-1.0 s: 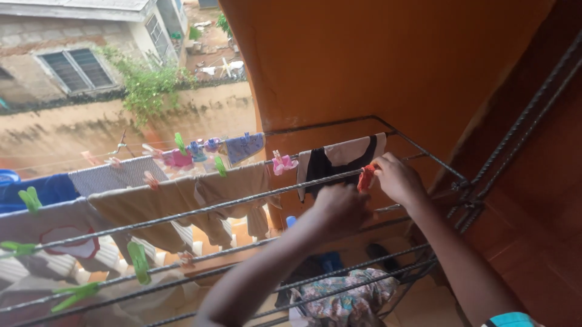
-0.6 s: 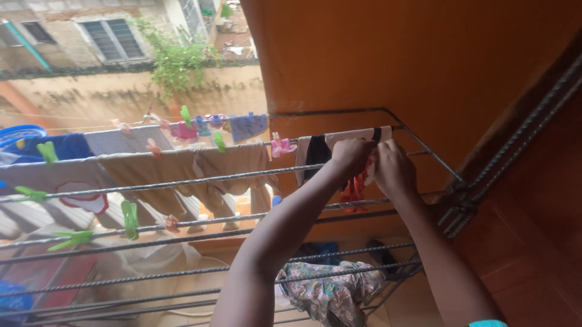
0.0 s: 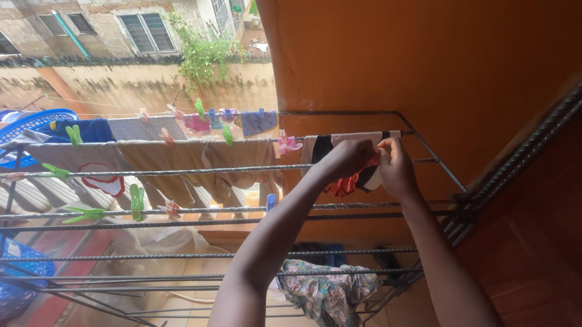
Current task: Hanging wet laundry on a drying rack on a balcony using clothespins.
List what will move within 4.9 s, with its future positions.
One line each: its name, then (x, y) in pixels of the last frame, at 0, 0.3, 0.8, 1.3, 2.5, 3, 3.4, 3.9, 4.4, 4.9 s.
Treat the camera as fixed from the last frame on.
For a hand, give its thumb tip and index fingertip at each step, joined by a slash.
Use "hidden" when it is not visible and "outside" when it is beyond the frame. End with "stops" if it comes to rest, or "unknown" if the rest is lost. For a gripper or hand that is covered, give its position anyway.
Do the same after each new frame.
small red-orange cloth: (346, 183) (362, 186) (344, 169) (344, 172) (338, 162) (324, 166) (332, 162) (343, 165) (329, 169) (343, 164)
left hand: (375, 155)/(371, 155) (362, 176)/(359, 170) (357, 186)/(344, 200) (356, 188)/(347, 193) (328, 165)/(327, 163) (309, 150)/(316, 157) (341, 176)/(327, 161) (327, 166)/(333, 166) (320, 157)/(325, 151) (327, 151)/(329, 140)
right hand: (380, 148)/(380, 147) (375, 163)/(369, 163) (364, 156)/(364, 155) (346, 162)/(345, 161) (346, 159)/(346, 156) (336, 164)/(333, 157) (343, 155)/(341, 152) (365, 146)/(362, 146) (348, 149)/(346, 144) (338, 178)/(337, 165)

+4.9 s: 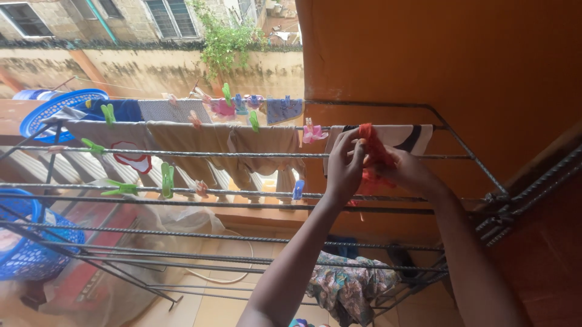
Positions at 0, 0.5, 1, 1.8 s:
small red-orange cloth: (375, 156) (365, 186) (307, 224) (198, 283)
left hand: (361, 142)/(363, 131) (351, 180)/(349, 150) (235, 224)/(231, 207) (156, 308)/(173, 296)
right hand: (369, 170)/(367, 158) (358, 215)/(352, 180) (311, 222)/(304, 209) (197, 281)/(198, 274)

